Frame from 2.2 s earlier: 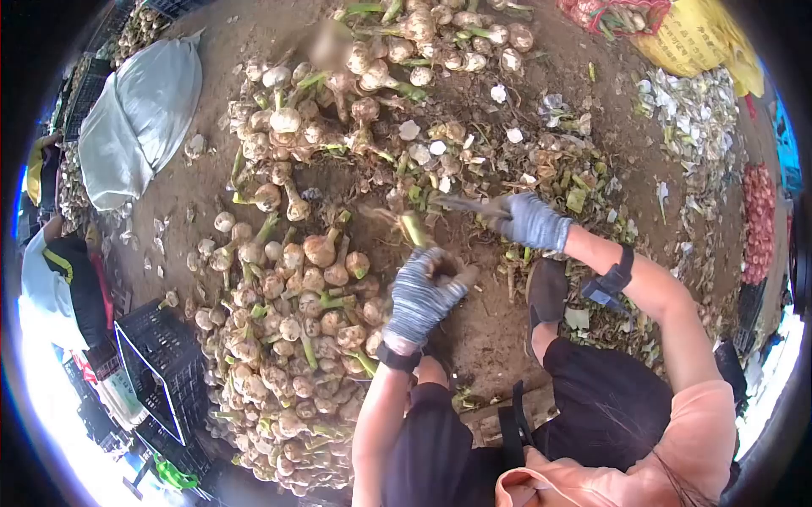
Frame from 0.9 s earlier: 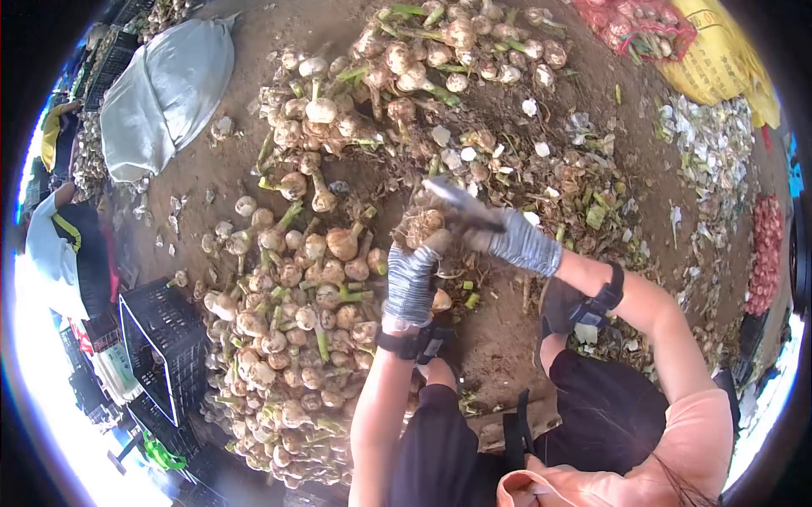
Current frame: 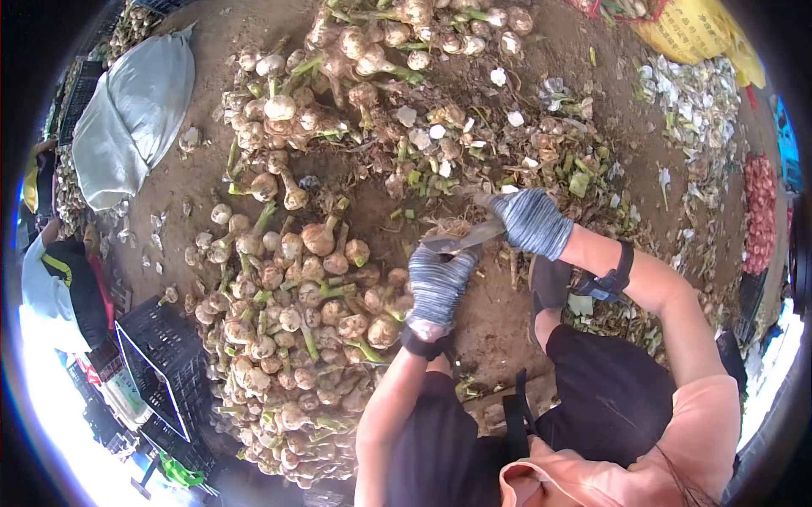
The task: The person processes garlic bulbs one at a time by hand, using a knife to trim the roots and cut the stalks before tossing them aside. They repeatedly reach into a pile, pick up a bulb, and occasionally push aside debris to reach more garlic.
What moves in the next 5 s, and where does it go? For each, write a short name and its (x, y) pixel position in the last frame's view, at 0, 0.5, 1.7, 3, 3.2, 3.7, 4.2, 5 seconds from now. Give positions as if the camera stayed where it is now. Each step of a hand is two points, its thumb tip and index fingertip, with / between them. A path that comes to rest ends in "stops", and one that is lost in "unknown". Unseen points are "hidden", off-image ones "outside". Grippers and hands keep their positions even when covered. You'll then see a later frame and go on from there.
knife: (469, 237) (488, 190) (387, 102) (461, 194) (443, 205) (391, 72) (411, 83) (445, 230)
garlic bulb with stalk: hidden hidden (354, 116) (430, 250) (437, 247) hidden hidden hidden
large white garlic bulb: (372, 63) (372, 63) (372, 63) (372, 63) (372, 63) (372, 63) (390, 90) (424, 214)
left hand: (466, 252)/(455, 241) (466, 260)/(438, 226) (326, 290)/(299, 248) (464, 261)/(448, 242) (457, 248)/(450, 241) (253, 405)/(214, 399) (352, 229)/(335, 199) (447, 239)/(437, 213)
right hand: (495, 219)/(482, 201) (512, 194)/(509, 178) (378, 147)/(384, 143) (479, 213)/(477, 212) (462, 210)/(463, 202) (397, 69)/(409, 72) (419, 113)/(426, 108) (478, 213)/(464, 189)

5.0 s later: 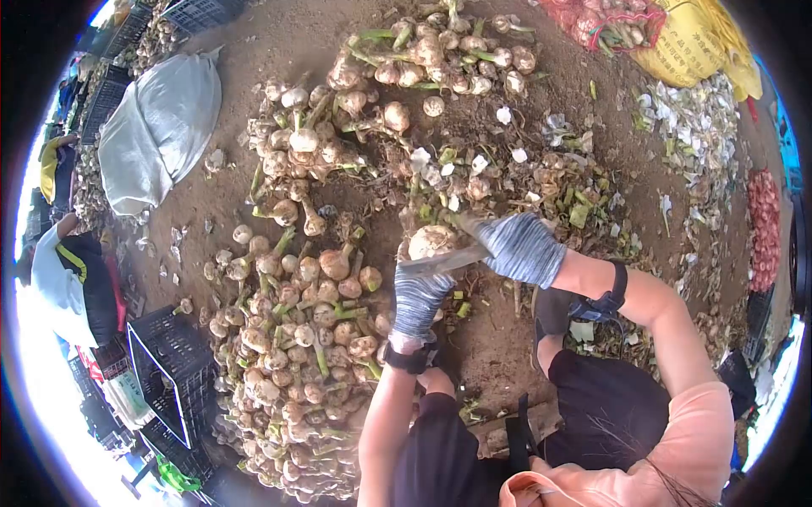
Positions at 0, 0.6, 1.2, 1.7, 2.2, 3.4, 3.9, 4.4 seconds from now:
knife: (450, 259) (457, 269) (476, 238) (470, 164) (425, 101) (456, 152) (309, 58) (331, 77)
large white garlic bulb: (433, 245) (451, 262) (449, 277) (314, 358) hidden hidden hidden hidden
left hand: (453, 268)/(445, 243) (476, 278)/(464, 260) (488, 298)/(471, 284) (348, 354)/(339, 345) (340, 308)/(331, 279) (289, 168)/(256, 188) (270, 132)/(252, 156) (319, 123)/(314, 126)
right hand: (481, 243)/(468, 222) (482, 247)/(474, 234) (492, 249)/(492, 245) (478, 166)/(478, 155) (440, 131)/(443, 109) (462, 183)/(473, 173) (327, 72)/(336, 57) (347, 90)/(362, 81)

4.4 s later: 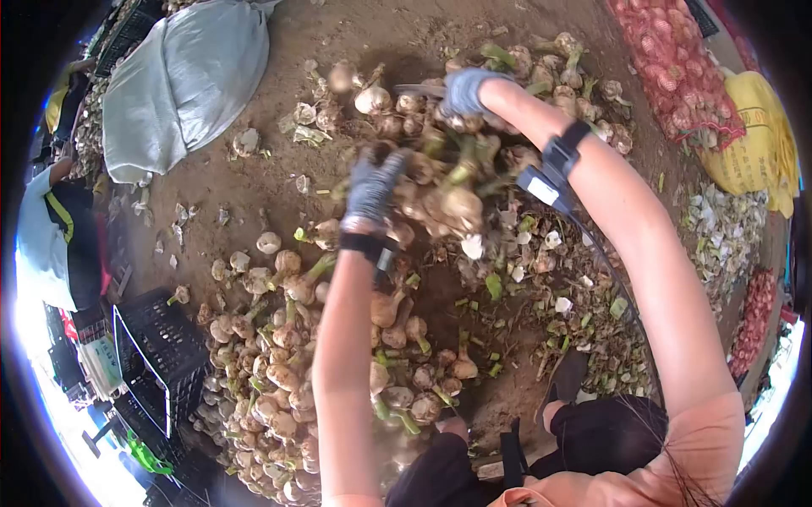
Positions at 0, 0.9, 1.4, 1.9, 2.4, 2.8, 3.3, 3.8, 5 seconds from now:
knife: (425, 89) (575, 37) (551, 47) (567, 105) (620, 195) (620, 267) (617, 315) (603, 366) (583, 359)
garlic bulb with stalk: hidden hidden hidden hidden (448, 205) (390, 197) (578, 410) stops
left hand: (408, 151)/(395, 147) (377, 100)/(324, 90) (388, 67)/(351, 63) (515, 161)/(503, 148) (553, 235)/(559, 211) (390, 207)/(378, 188) (560, 411)/(553, 370) (568, 404)/(563, 371) (572, 410)/(572, 394)
right hand: (441, 113)/(459, 107) (569, 54)/(585, 44) (551, 66)/(564, 62) (566, 132)/(576, 132) (619, 223)/(620, 202) (622, 287)/(623, 273) (612, 338)/(612, 328) (600, 375)/(604, 352) (588, 375)/(582, 365)

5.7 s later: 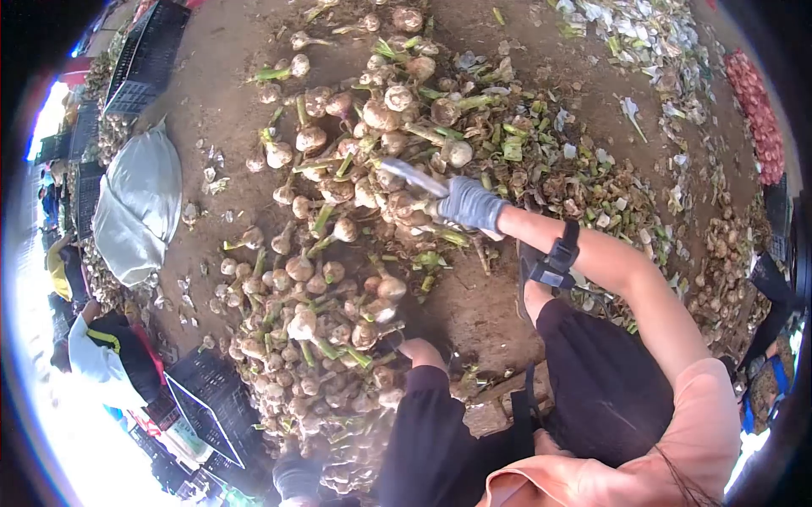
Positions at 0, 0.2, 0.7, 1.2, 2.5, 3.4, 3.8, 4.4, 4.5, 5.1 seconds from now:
knife: (419, 179) (435, 189) (431, 260) (441, 263) (450, 106) (436, 259) (492, 209) (457, 212) (407, 224) (407, 199)
garlic bulb with stalk: (402, 207) (391, 219) (419, 246) (435, 250) hidden hidden hidden hidden hidden hidden
white garlic bulb with stalk: (457, 153) (457, 153) (457, 153) (457, 153) (440, 166) (436, 245) (440, 254) (362, 338) hidden hidden
garlic bulb with stalk: hidden hidden (428, 203) (428, 203) (428, 203) (428, 203) (428, 203) (428, 203) (424, 206) (411, 248)
left hand: (324, 449)/(288, 435) (370, 339)/(358, 316) (447, 271)/(432, 237) (460, 269)/(455, 256) (353, 368)/(306, 330) (449, 256)/(441, 237) (458, 261)/(439, 235) (384, 341)/(372, 331) (337, 402)/(325, 396) (445, 262)/(410, 222)
right hand: (436, 208)/(447, 209) (440, 226)/(441, 232) (463, 247)/(455, 229) (480, 235)/(471, 218) (451, 145)/(449, 142) (471, 232)/(465, 221) (509, 218)/(499, 200) (463, 213)/(458, 207) (437, 221)/(435, 208) (424, 233)/(427, 233)

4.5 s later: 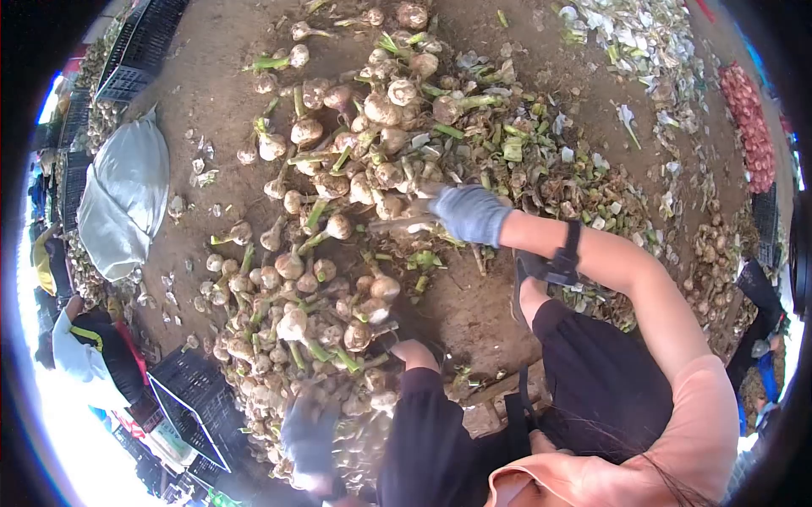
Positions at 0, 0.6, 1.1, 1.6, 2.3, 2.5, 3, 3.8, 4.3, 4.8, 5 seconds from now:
knife: (406, 222) (413, 194) (425, 260) (469, 218) (408, 247) (432, 213) (445, 248) (479, 216) (481, 214) (480, 226) (479, 225)
garlic bulb with stalk: (425, 203) (417, 244) (424, 247) (440, 269) hidden hidden hidden hidden hidden hidden hidden
garlic bulb with stalk: (411, 220) (411, 220) (411, 220) (411, 220) (409, 221) (403, 212) (414, 241) (446, 267) (337, 363) hidden hidden
left hand: (332, 406)/(318, 400) (451, 260)/(413, 218) (440, 264)/(432, 247) (466, 280)/(454, 262) (314, 431)/(278, 423) (345, 369)/(313, 343) (440, 257)/(431, 240) (474, 279)/(461, 263) (361, 360)/(346, 349) (355, 251)/(323, 220) (355, 233)/(326, 211)
right hand: (437, 219)/(435, 206) (431, 229)/(430, 231) (463, 235)/(454, 220) (486, 232)/(484, 229) (438, 243)/(436, 215) (439, 236)/(440, 206) (472, 240)/(465, 216) (490, 230)/(489, 223) (505, 227)/(504, 216) (493, 235)/(494, 224) (492, 235)/(491, 223)

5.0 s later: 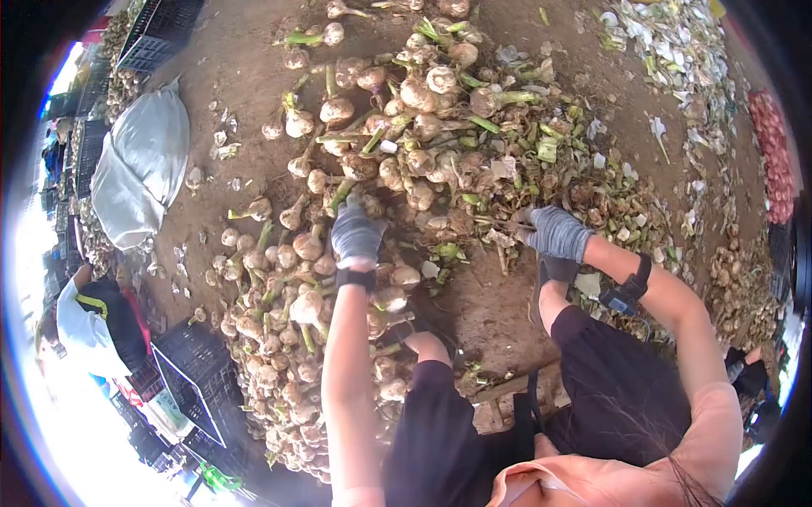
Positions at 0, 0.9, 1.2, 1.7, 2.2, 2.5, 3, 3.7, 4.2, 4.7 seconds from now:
knife: (507, 223) (490, 220) (493, 217) (442, 179) (431, 163) (455, 235) (474, 240) (525, 203) (495, 222) (426, 176)
garlic bulb with stalk: (368, 207) (461, 257) (471, 266) (327, 367) hidden hidden hidden hidden hidden hidden
garlic bulb with stalk: hidden hidden hidden hidden (423, 212) (434, 228) (456, 233) (468, 256) (479, 266) hidden
left hand: (380, 219)/(352, 194) (476, 259)/(467, 236) (499, 282)/(487, 263) (349, 357)/(331, 354) (462, 250)/(403, 197) (452, 240)/(436, 219) (479, 241)/(475, 239) (482, 256)/(472, 234) (491, 285)/(492, 269) (328, 415)/(293, 399)
right hand: (520, 234)/(519, 222) (537, 216)/(527, 199) (510, 231)/(506, 223) (471, 185)/(461, 168) (433, 219)/(432, 176) (483, 227)/(471, 200) (514, 218)/(510, 206) (536, 215)/(530, 200) (519, 230)/(519, 228) (451, 183)/(443, 153)

